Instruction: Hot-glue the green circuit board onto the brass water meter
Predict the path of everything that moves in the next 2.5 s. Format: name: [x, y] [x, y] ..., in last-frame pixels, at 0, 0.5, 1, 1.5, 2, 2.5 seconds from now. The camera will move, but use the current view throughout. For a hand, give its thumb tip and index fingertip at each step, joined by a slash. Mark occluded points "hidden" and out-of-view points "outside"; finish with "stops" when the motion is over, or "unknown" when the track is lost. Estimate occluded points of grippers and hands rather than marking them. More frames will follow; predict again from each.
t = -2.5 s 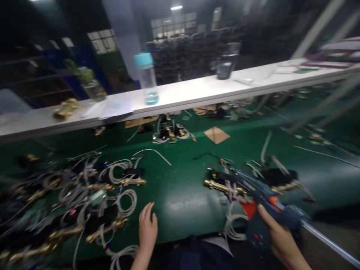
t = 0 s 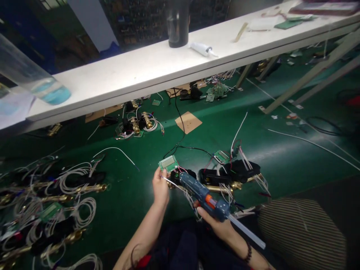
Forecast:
blue hot glue gun: [205, 197] [206, 194] [207, 195] [210, 194] [211, 193] [212, 188]
right hand: [198, 209]/[194, 204] [200, 206]/[196, 202] [200, 208]/[197, 204] [204, 205]/[201, 203] [205, 204]/[202, 203] [208, 200]/[204, 196]

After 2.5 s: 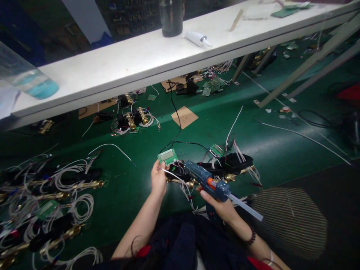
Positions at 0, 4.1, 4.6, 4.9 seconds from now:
blue hot glue gun: [207, 181] hidden [216, 203] [216, 201]
brass water meter with green circuit board: [178, 174] [110, 185] stops
brass water meter with green circuit board: [210, 169] [184, 197] [180, 206] [179, 206]
left hand: [165, 160]/[163, 157] [177, 160]/[177, 165] [171, 179]/[172, 184] [172, 180]/[172, 184]

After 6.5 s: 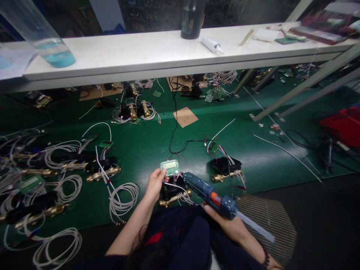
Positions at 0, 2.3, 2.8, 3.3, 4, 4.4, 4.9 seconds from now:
blue hot glue gun: [210, 196] hidden [355, 143] [321, 171] [232, 191] [228, 187] [229, 187]
brass water meter with green circuit board: [173, 192] [133, 160] stops
brass water meter with green circuit board: [226, 169] [224, 167] [194, 180] [196, 178] [202, 180] stops
left hand: [168, 169]/[167, 172] [220, 163]/[219, 168] [184, 167]/[183, 169] [197, 149]/[199, 152] [194, 161]/[192, 161] stops

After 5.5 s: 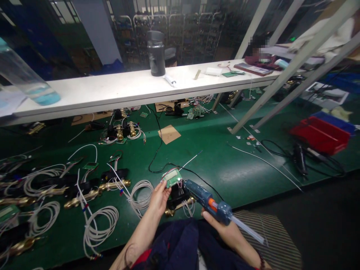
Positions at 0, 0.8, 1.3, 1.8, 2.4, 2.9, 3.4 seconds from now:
blue hot glue gun: [208, 202] [207, 200] [201, 157] [173, 144] [177, 146] stops
brass water meter with green circuit board: [178, 199] [179, 199] [178, 195] [178, 198] [177, 200] [172, 203] [48, 255]
left hand: [166, 181]/[166, 181] [166, 181]/[165, 181] [162, 183]/[160, 181] [156, 201]/[155, 199] [159, 193]/[162, 195] [155, 202]/[166, 208] [34, 257]/[49, 253]
right hand: [204, 213]/[204, 209] [205, 209]/[205, 205] [202, 164]/[200, 158] [173, 146]/[173, 144] [180, 187]/[177, 193] unknown

